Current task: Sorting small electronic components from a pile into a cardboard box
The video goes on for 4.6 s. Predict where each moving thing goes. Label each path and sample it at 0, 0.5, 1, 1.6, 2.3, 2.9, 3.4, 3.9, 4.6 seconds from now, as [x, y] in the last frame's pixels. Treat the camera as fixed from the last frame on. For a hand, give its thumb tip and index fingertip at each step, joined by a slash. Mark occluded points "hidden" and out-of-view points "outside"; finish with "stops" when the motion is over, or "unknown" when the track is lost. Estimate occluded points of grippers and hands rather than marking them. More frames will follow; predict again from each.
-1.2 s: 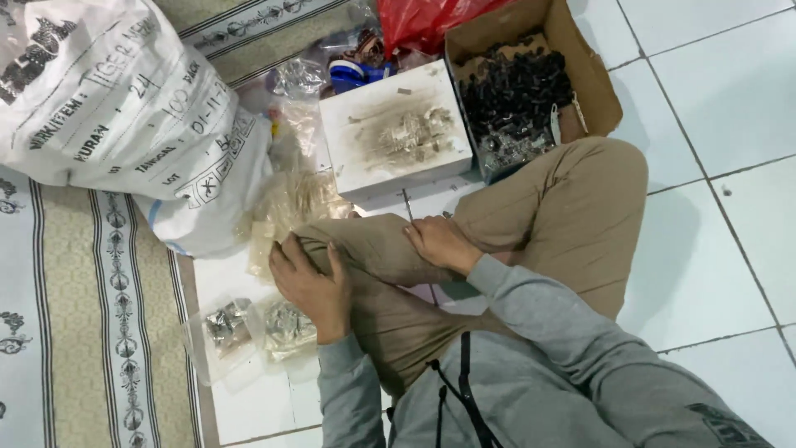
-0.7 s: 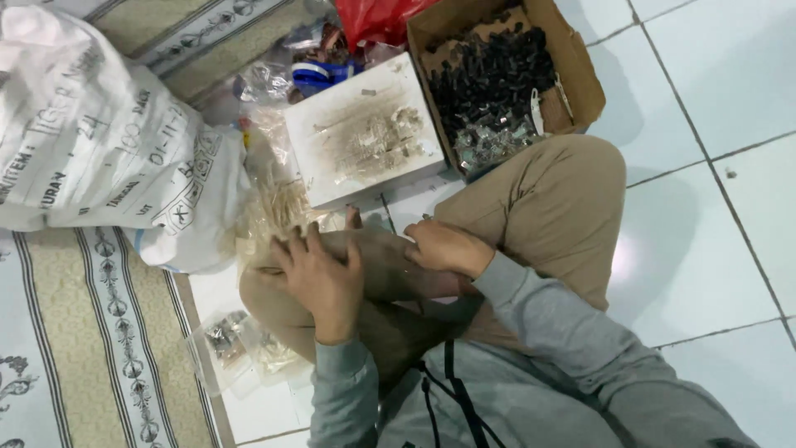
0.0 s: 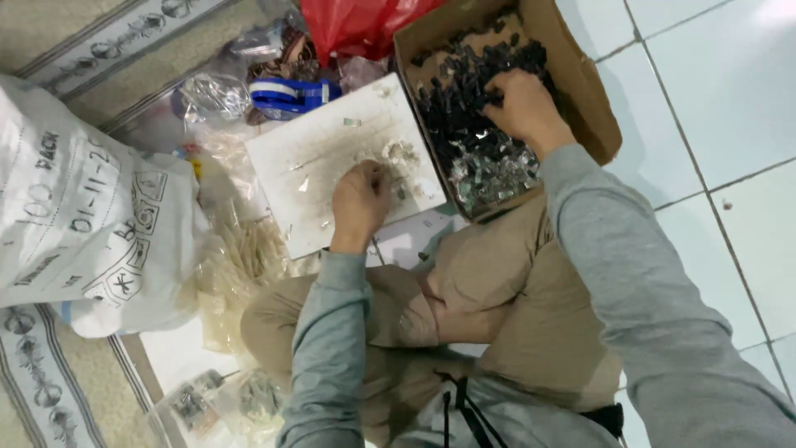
small black plastic piece: hidden [483, 116] [437, 160] [433, 157] [458, 122] [433, 139] [428, 140] [435, 141] [379, 122]
small metal clip: hidden [402, 169] [427, 153] [425, 160] [445, 153] [427, 143] [425, 141] [427, 144] [378, 125]
left hand: [385, 175]/[384, 172] [410, 178]/[406, 165] [434, 174]/[431, 143] [428, 168]/[432, 161] [442, 161]/[446, 153] [424, 149]/[427, 141] [421, 148]/[425, 140] [426, 147]/[429, 139] [368, 126]/[372, 119]
right hand: [484, 107]/[487, 88] [479, 126]/[480, 115] [447, 160]/[440, 145] [436, 159]/[436, 153] [463, 127]/[457, 118] [441, 139]/[436, 128] [431, 140]/[427, 131] [443, 147]/[439, 138] [386, 120]/[372, 109]

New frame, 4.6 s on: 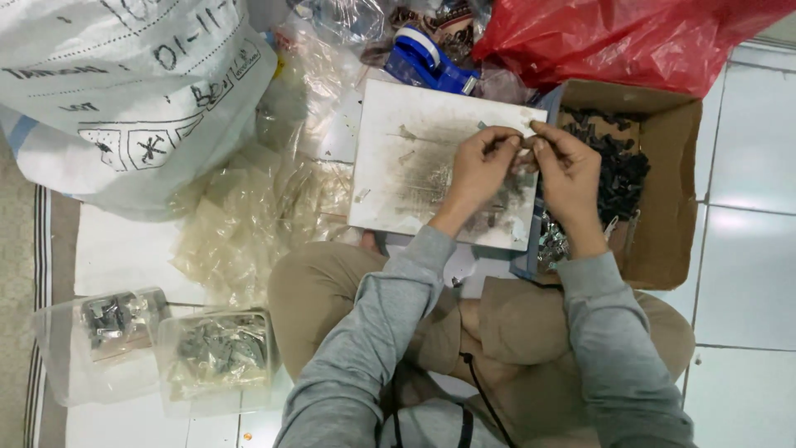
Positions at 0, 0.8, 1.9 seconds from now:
small black plastic piece: [531, 141] [504, 144] [548, 164]
small metal clip: [521, 142] [498, 126] [542, 162]
left hand: [513, 137]/[518, 132] [492, 123]/[500, 121] [534, 163]/[537, 159]
right hand: [539, 144]/[533, 125] [508, 152]/[506, 146] [546, 169]/[549, 160]

